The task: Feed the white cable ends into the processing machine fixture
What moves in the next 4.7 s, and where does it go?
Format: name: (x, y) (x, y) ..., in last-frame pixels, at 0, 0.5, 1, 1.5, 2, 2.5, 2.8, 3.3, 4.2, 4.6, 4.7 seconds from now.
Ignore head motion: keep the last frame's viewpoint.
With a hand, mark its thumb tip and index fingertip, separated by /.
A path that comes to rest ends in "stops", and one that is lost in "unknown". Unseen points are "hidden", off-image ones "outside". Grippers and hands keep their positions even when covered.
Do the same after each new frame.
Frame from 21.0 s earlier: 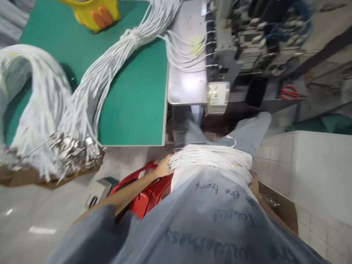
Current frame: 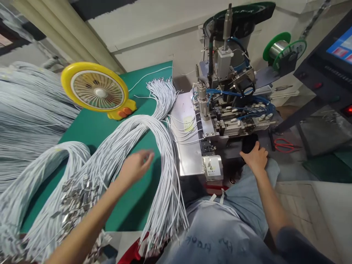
tied bundle of white cables with connectors: (161, 111) (158, 107) (155, 102) (158, 102) (160, 103) (158, 102) (158, 109) stops
single white cable: hidden hidden hidden hidden hidden hidden hidden (178, 162) (177, 151) stops
right hand: (240, 151)/(258, 141) (240, 150)/(255, 142) (240, 148)/(255, 139) (253, 148)/(263, 139) (251, 148)/(260, 140) (244, 146)/(260, 138) (239, 161)/(238, 158) (185, 180)/(188, 186) (225, 159)/(223, 159) (219, 156)/(217, 160) (219, 157)/(216, 160)

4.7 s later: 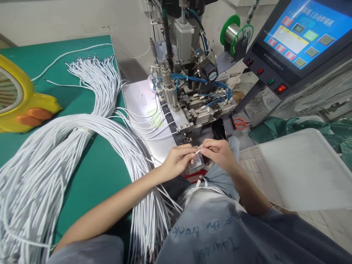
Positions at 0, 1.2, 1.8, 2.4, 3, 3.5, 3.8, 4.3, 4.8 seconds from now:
left hand: (197, 154)/(202, 155) (197, 155)/(196, 164) (194, 151)/(197, 155) (185, 143)/(186, 145) (180, 147)/(189, 140) (180, 147)/(187, 142) (180, 147)/(187, 142) (174, 150)/(175, 152) (173, 146)/(175, 146)
right hand: (200, 150)/(197, 154) (199, 153)/(194, 156) (196, 144)/(194, 148) (192, 137)/(190, 138) (192, 137)/(191, 140) (191, 137)/(192, 141) (190, 137)/(193, 142) (195, 138)/(189, 136) (198, 150)/(192, 151)

